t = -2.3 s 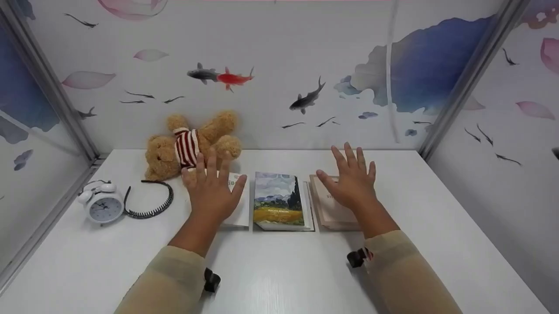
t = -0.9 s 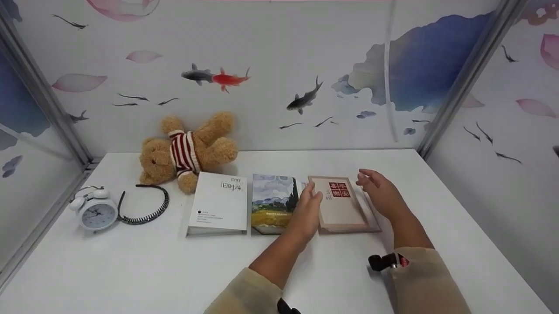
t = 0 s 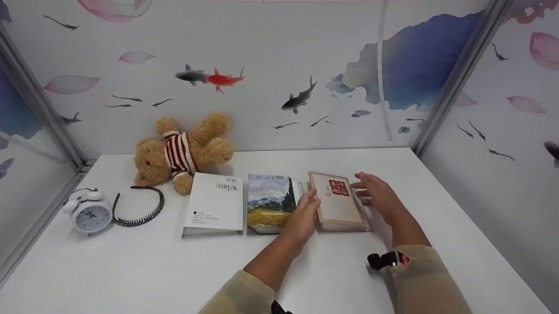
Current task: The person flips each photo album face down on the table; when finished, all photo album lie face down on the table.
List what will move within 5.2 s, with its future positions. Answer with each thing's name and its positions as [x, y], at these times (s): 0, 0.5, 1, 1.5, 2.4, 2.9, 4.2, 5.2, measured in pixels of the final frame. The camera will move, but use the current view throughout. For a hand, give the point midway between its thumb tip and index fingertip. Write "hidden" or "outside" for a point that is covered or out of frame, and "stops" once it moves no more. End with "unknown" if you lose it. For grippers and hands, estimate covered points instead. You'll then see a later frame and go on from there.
beige photo album with red characters: [338, 201] [337, 196] [334, 191] [343, 188] [362, 192] [358, 197] [349, 201] [349, 201]
left hand: [321, 193] [328, 187] [321, 185] [329, 181] [335, 192] [330, 192] [284, 169] [236, 171]
right hand: [360, 174] [347, 176] [340, 168] [350, 167] [378, 171] [379, 179] [333, 167] [299, 173]

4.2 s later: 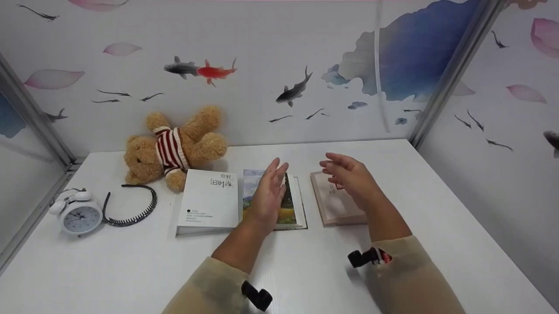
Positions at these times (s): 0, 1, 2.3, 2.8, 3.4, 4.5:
photo album with landscape painting cover: [275, 201] [275, 201] [268, 194] [269, 191] [267, 188] [276, 190]
left hand: [280, 164] [230, 168] [242, 173] [245, 168] [251, 166] [255, 184]
right hand: [330, 161] [295, 168] [282, 182] [276, 175] [278, 164] [295, 166]

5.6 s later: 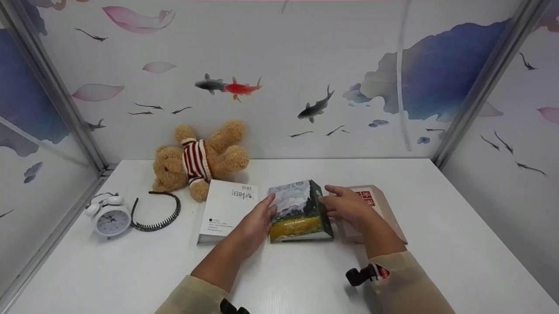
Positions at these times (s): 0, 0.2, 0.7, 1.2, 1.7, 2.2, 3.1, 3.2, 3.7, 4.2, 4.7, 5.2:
white photo album: [227, 211] [227, 211] [227, 211] [227, 211] [227, 211] [229, 212] [229, 210] [229, 208] [230, 203] [233, 201] [242, 203] [238, 204]
left hand: [277, 196] [276, 196] [274, 194] [239, 181] [200, 184] [204, 199] [211, 199] [211, 196] [205, 190] [222, 186] [221, 200] [218, 202]
right hand: [326, 192] [324, 192] [320, 192] [287, 184] [256, 190] [249, 204] [249, 209] [250, 208] [246, 201] [247, 190] [256, 191] [258, 192]

